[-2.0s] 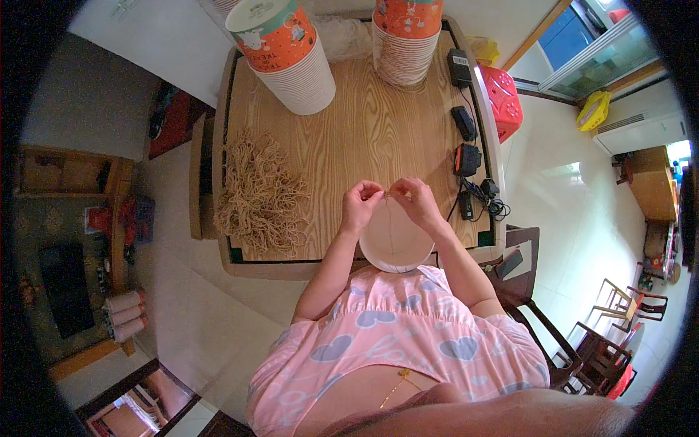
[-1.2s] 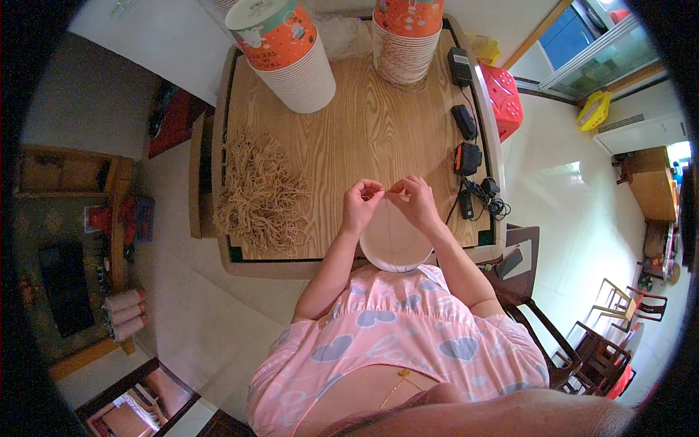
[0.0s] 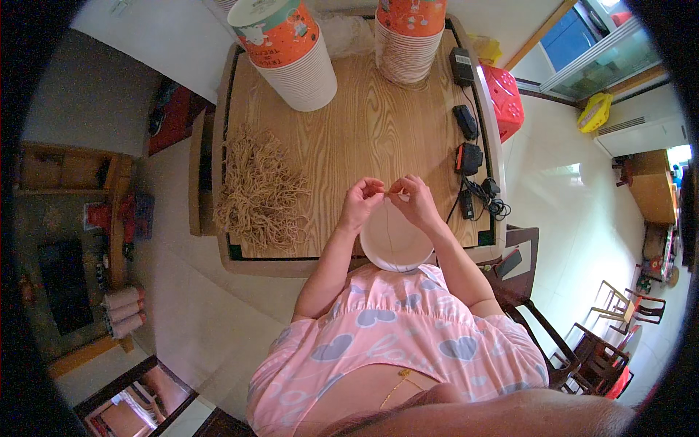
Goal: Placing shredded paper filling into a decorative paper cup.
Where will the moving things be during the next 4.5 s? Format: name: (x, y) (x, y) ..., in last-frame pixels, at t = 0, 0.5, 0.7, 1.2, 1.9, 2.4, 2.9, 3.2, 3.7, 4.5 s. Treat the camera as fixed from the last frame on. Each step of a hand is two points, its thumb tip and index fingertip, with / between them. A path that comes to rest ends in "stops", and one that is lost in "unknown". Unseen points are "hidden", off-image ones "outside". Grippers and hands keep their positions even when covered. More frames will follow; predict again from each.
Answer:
thin brown twine strand: (387, 202) (389, 198) (389, 199) (389, 199) (390, 190) (387, 187) (389, 189) (392, 190) (386, 186) (383, 194)

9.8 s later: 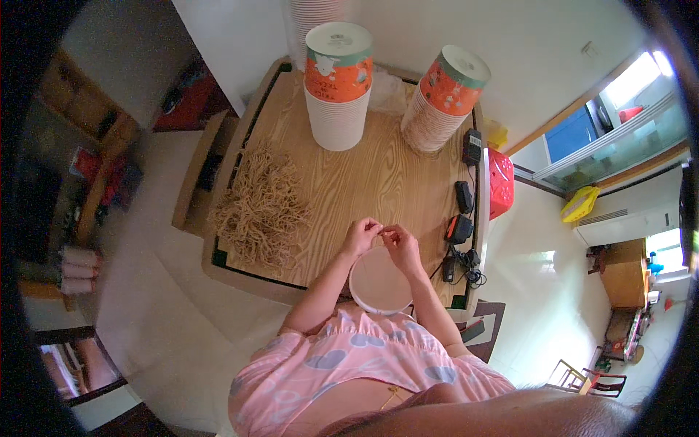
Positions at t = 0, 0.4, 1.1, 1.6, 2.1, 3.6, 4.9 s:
thin brown twine strand: (382, 232) (383, 231) (379, 241) (380, 246) (382, 252) (380, 249) (384, 256)
left hand: (379, 227)/(378, 230) (383, 224)/(382, 225) (368, 228)/(367, 227) (380, 244)/(379, 246) (382, 244)/(381, 246) (376, 237)/(375, 239) (380, 250)/(382, 248)
right hand: (385, 235)/(386, 234) (386, 228)/(384, 234) (387, 241)/(385, 245) (386, 246)/(384, 248) (392, 259)/(394, 255) (391, 252)/(390, 245) (394, 259)/(395, 253)

